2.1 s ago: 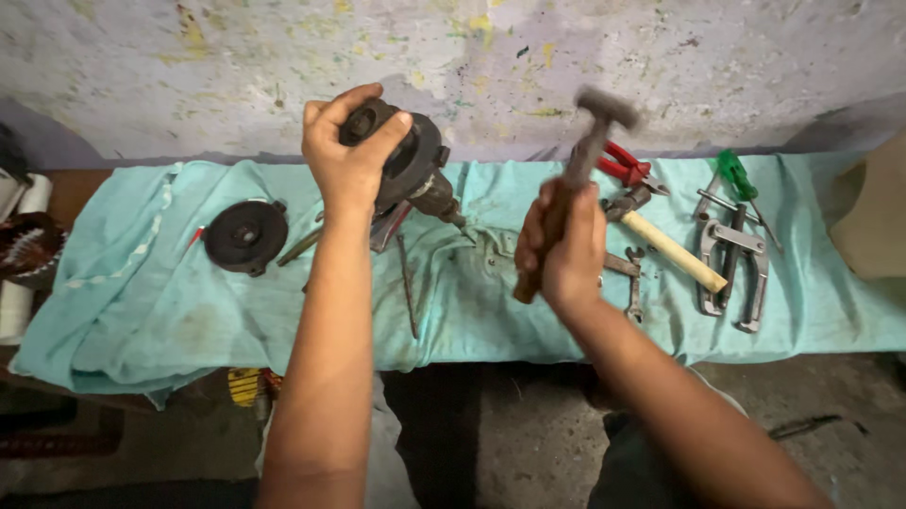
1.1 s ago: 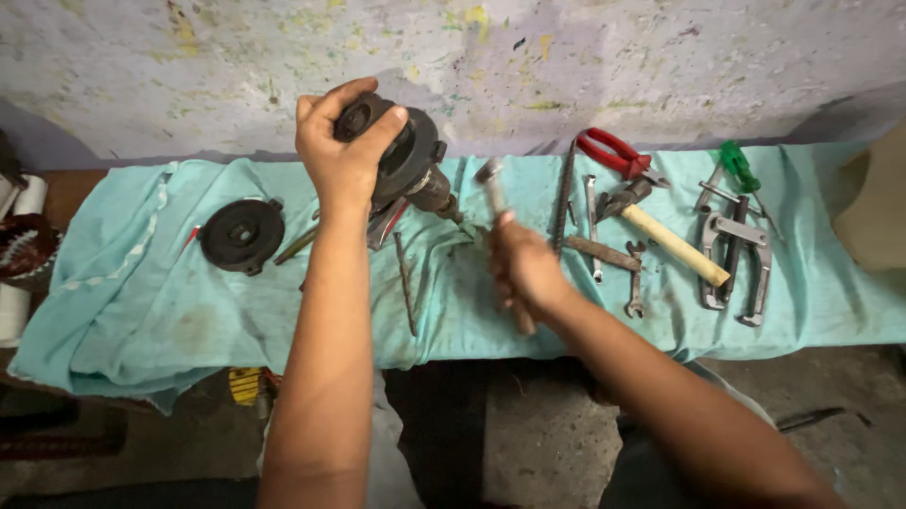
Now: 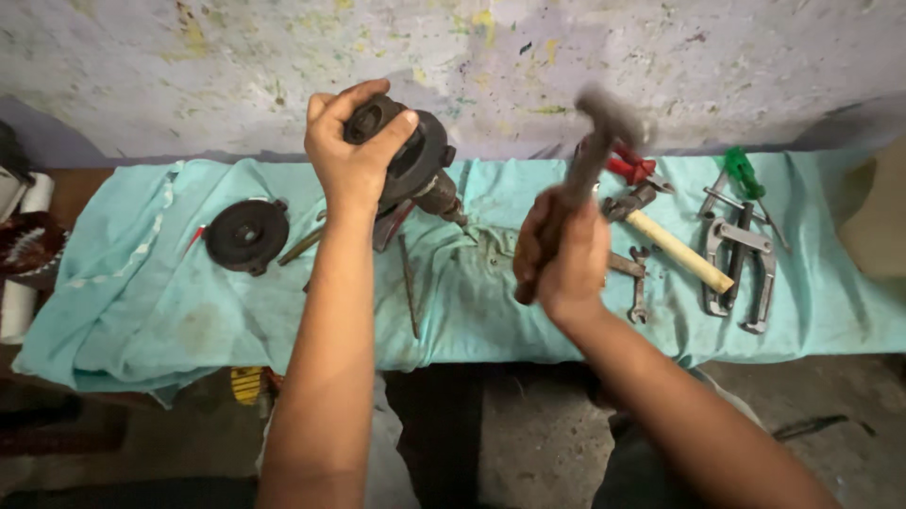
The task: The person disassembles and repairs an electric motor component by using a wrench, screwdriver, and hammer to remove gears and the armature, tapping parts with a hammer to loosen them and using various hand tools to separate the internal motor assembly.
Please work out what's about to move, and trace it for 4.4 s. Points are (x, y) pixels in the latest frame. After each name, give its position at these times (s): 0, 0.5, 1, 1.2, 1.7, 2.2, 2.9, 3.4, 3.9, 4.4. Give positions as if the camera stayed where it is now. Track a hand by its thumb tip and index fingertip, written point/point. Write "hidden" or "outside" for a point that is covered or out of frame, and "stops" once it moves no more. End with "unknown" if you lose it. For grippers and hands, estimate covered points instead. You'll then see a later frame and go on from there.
small steel hammer with brown handle: (573, 194) (508, 239) (501, 241) (542, 202) (524, 200) (569, 194) (523, 223) (549, 203) (592, 174) (631, 169)
right hand: (564, 206)/(524, 231) (503, 224)/(488, 254) (499, 223)/(494, 257) (554, 195)/(524, 229) (510, 223)/(505, 214) (567, 227)/(538, 216) (531, 229)/(514, 249) (557, 220)/(542, 245) (598, 207)/(562, 226) (611, 215)/(573, 229)

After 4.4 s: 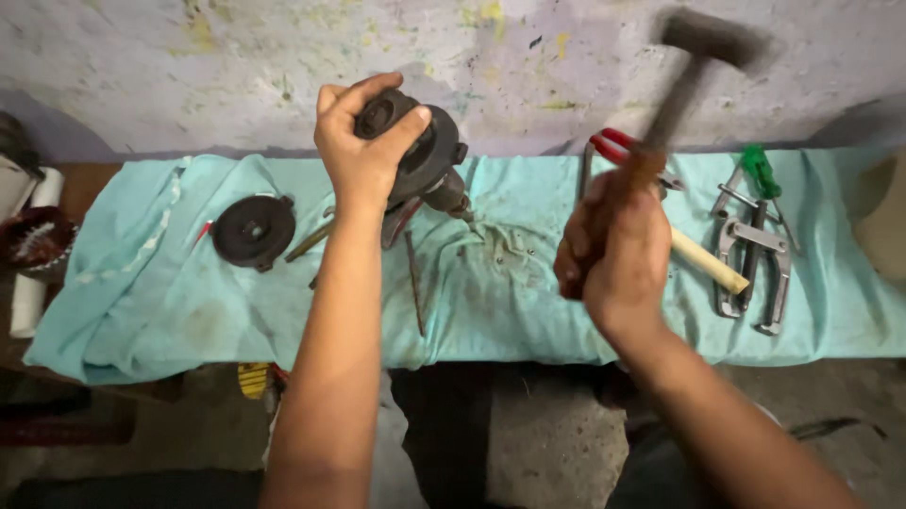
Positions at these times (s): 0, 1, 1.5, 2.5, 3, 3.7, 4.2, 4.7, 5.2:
small steel hammer with brown handle: (644, 163) (539, 199) (517, 221) (522, 247) (546, 221) (578, 222) (515, 247) (499, 254) (516, 250)
left hand: (423, 110)/(394, 79) (423, 107)/(394, 71) (418, 107)/(390, 76) (418, 104)/(390, 71) (406, 107)/(378, 79) (421, 108)/(393, 74) (424, 128)/(404, 79) (403, 133)/(406, 82) (418, 131)/(385, 76)
right hand: (622, 210)/(583, 224) (506, 204)/(512, 177) (492, 234)/(495, 215) (516, 218)/(500, 245) (546, 221)/(525, 256) (579, 221)/(546, 227) (536, 232)/(511, 251) (553, 224)/(526, 243) (518, 228)/(513, 268)

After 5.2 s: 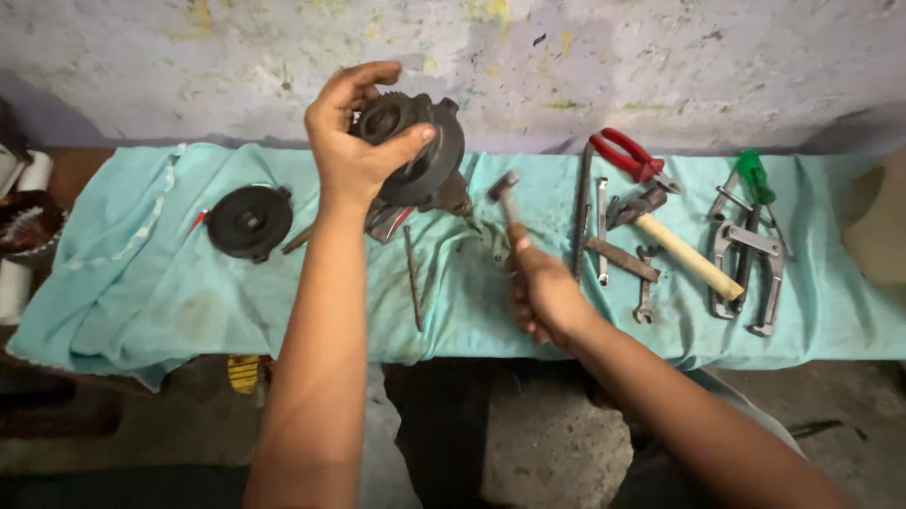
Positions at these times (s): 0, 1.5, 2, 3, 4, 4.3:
small steel hammer with brown handle: (521, 249) (645, 172) (638, 172) (519, 249) (534, 216) (518, 244)
left hand: (429, 127)/(398, 70) (418, 137)/(404, 83) (412, 141)/(397, 89) (412, 128)/(397, 77) (413, 120)/(393, 78) (411, 115)/(391, 76)
right hand: (523, 227)/(517, 267) (609, 201)/(577, 227) (614, 188)/(568, 217) (524, 231)/(517, 262) (542, 241)/(531, 263) (529, 249)/(519, 249)

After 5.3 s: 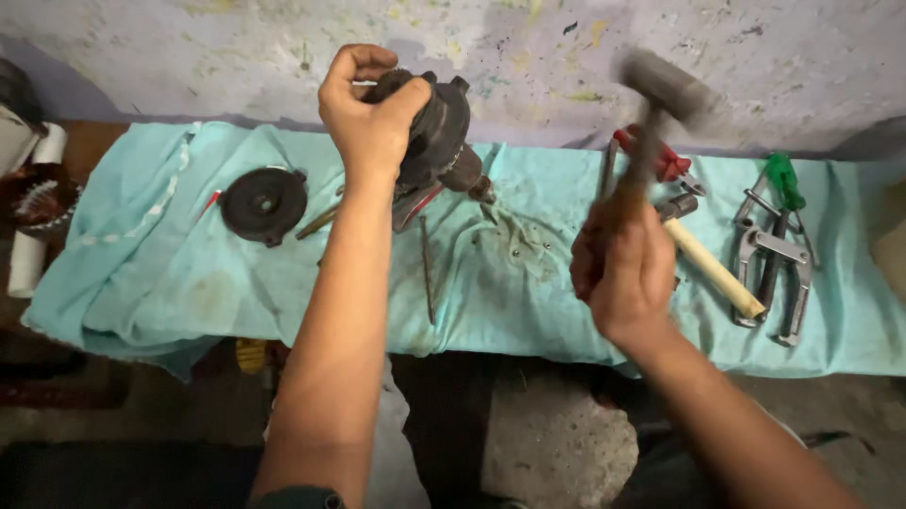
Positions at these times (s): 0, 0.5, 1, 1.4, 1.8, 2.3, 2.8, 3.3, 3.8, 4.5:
black motor housing with armature: (432, 136) (437, 130) (440, 129) (440, 125) (446, 140) (450, 135) (478, 143) (467, 141) stops
small steel hammer with brown handle: (628, 191) (570, 227) (571, 208) (582, 180) (560, 194) (552, 225) (582, 220) (550, 252) (537, 260) (560, 255)
left hand: (416, 77)/(391, 59) (421, 83)/(394, 62) (429, 84)/(401, 52) (452, 78)/(397, 70) (437, 82)/(410, 83) (462, 69)/(441, 45) (486, 77)/(467, 50) (467, 71)/(449, 51) stops
right hand: (595, 232)/(570, 239) (565, 226)/(550, 232) (572, 216)/(553, 226) (553, 192)/(558, 209) (556, 200)/(542, 229) (557, 223)/(542, 250) (585, 219)/(559, 246) (572, 232)/(550, 266) (551, 259)/(538, 294) (583, 266)/(564, 274)

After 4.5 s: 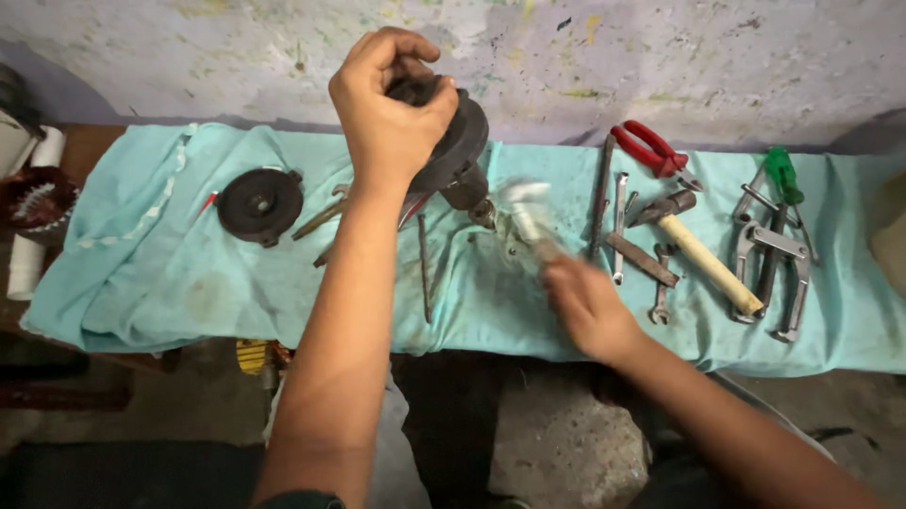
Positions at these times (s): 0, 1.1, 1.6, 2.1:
black motor housing with armature: (449, 147) (472, 152) (458, 161) (429, 169)
small steel hammer with brown handle: (552, 259) (612, 226) stops
left hand: (451, 76)/(431, 58) (505, 110)/(476, 71) (488, 131)/(455, 96) (409, 120)/(384, 103)
right hand: (574, 269)/(556, 277) (521, 243)/(525, 189) (485, 245)/(489, 207) (511, 230)/(516, 194)

